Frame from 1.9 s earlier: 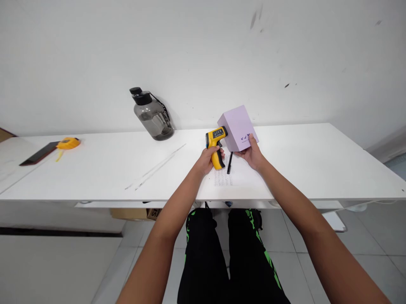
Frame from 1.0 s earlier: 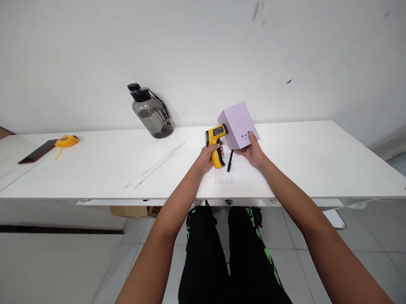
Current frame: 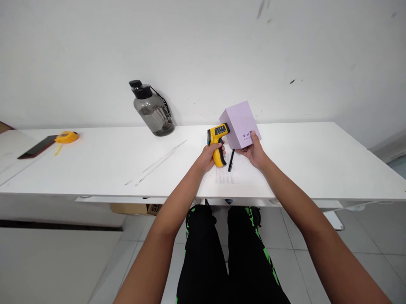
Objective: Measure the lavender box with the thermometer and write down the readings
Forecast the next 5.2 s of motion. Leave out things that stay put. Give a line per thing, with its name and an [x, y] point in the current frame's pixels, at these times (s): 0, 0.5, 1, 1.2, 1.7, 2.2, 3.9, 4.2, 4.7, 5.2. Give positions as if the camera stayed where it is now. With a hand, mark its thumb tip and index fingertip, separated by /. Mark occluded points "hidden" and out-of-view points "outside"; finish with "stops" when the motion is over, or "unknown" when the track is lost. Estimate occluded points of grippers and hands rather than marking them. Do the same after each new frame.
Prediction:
yellow infrared thermometer: [216, 143] [217, 143] [216, 142] [216, 142] [216, 143] [217, 143] [208, 140] stops
lavender box: [240, 125] [240, 125] [241, 125] [240, 125] [240, 125] [242, 125] [248, 127] [244, 132] [244, 133] [248, 132]
left hand: [222, 144]/[223, 142] [222, 144]/[223, 142] [221, 144]/[223, 142] [221, 144]/[223, 142] [222, 144]/[223, 142] [222, 146]/[223, 143] [211, 148]/[204, 140] [214, 148]/[203, 139] stops
right hand: [253, 129]/[242, 132] [253, 129]/[242, 132] [253, 129]/[242, 132] [253, 129]/[242, 132] [253, 129]/[242, 132] [256, 128]/[245, 130] [252, 135]/[266, 124] [243, 140]/[257, 126] [242, 141]/[257, 127] [244, 139]/[261, 127]

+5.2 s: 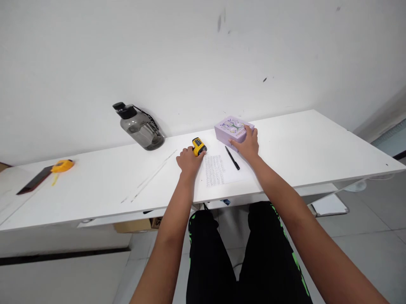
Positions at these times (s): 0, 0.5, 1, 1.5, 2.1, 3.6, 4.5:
lavender box: [233, 133] [237, 131] [237, 131] [237, 130] [238, 130] [251, 127] [251, 127]
black pen: [232, 158] [232, 158] [232, 158] [232, 158] [232, 158] [233, 159] [243, 167]
left hand: [203, 151]/[194, 149] [204, 151]/[194, 149] [204, 152]/[194, 150] [204, 151]/[194, 149] [204, 152]/[195, 149] [204, 147]/[203, 146] [205, 151]/[205, 145]
right hand: [230, 140]/[244, 125] [232, 139]/[247, 125] [232, 139]/[247, 125] [232, 139]/[247, 125] [232, 138]/[248, 125] [224, 153]/[230, 140] [223, 161]/[225, 168]

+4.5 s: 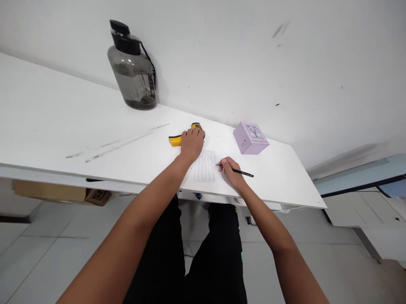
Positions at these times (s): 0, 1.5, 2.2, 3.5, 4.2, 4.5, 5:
yellow infrared thermometer: [189, 133] [188, 134] [188, 134] [193, 132] [196, 133] stops
black pen: [237, 171] [236, 167] [238, 167] [243, 168] [252, 171] [244, 169] [232, 161]
sheet of paper with writing: [212, 167] [212, 167] [212, 167] [212, 167] [212, 167] [212, 167] [220, 160]
left hand: [201, 140]/[203, 134] [203, 140]/[204, 135] [204, 139]/[204, 134] [199, 141]/[197, 131] [197, 138]/[188, 132] stops
right hand: [222, 158]/[217, 165] [221, 162]/[221, 171] [223, 161]/[223, 170] [227, 156]/[224, 167] [225, 153]/[221, 160] [230, 157]/[229, 150] [231, 159]/[232, 152]

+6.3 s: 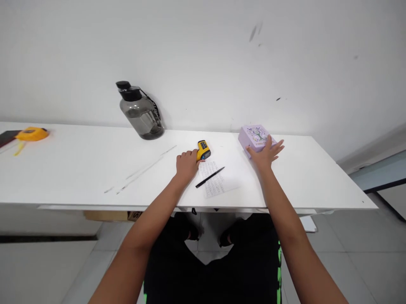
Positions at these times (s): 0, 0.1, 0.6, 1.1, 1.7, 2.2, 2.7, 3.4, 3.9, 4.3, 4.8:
yellow infrared thermometer: [202, 152] [201, 152] [200, 150] [213, 132] [216, 145] [217, 146] stops
lavender box: [256, 141] [257, 140] [257, 137] [251, 131] [246, 131] stops
left hand: [203, 158]/[197, 152] [203, 159]/[195, 152] [201, 157]/[194, 152] [210, 131]/[214, 138] [219, 147]/[223, 145] [223, 148]/[224, 147] stops
right hand: [248, 148]/[270, 137] [248, 149]/[270, 138] [258, 141]/[273, 138] [270, 138]/[252, 135] [260, 141]/[249, 137] [259, 140]/[249, 137] [259, 140]/[247, 138] stops

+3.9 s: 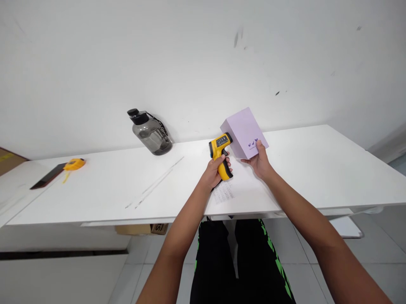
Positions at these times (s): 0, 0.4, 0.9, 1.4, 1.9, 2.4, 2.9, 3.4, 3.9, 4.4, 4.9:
yellow infrared thermometer: [221, 153] [221, 152] [221, 153] [220, 153] [220, 153] [220, 153] [220, 153] [221, 154] [221, 146] [211, 148] [208, 150]
lavender box: [245, 133] [245, 133] [245, 133] [245, 133] [245, 134] [245, 133] [244, 134] [244, 133] [250, 132] [251, 138] [250, 139]
left hand: [226, 154]/[228, 154] [226, 154]/[228, 154] [226, 154]/[228, 154] [226, 154]/[229, 153] [227, 154]/[229, 154] [227, 154]/[228, 154] [226, 154]/[228, 154] [227, 154]/[228, 154] [221, 158]/[216, 146] [215, 155]/[203, 140] [212, 156]/[206, 147]
right hand: [259, 139]/[249, 140] [259, 139]/[249, 140] [259, 139]/[249, 140] [258, 138]/[248, 140] [259, 139]/[249, 140] [258, 139]/[249, 140] [256, 140]/[249, 139] [252, 144]/[262, 133] [246, 150]/[263, 131] stops

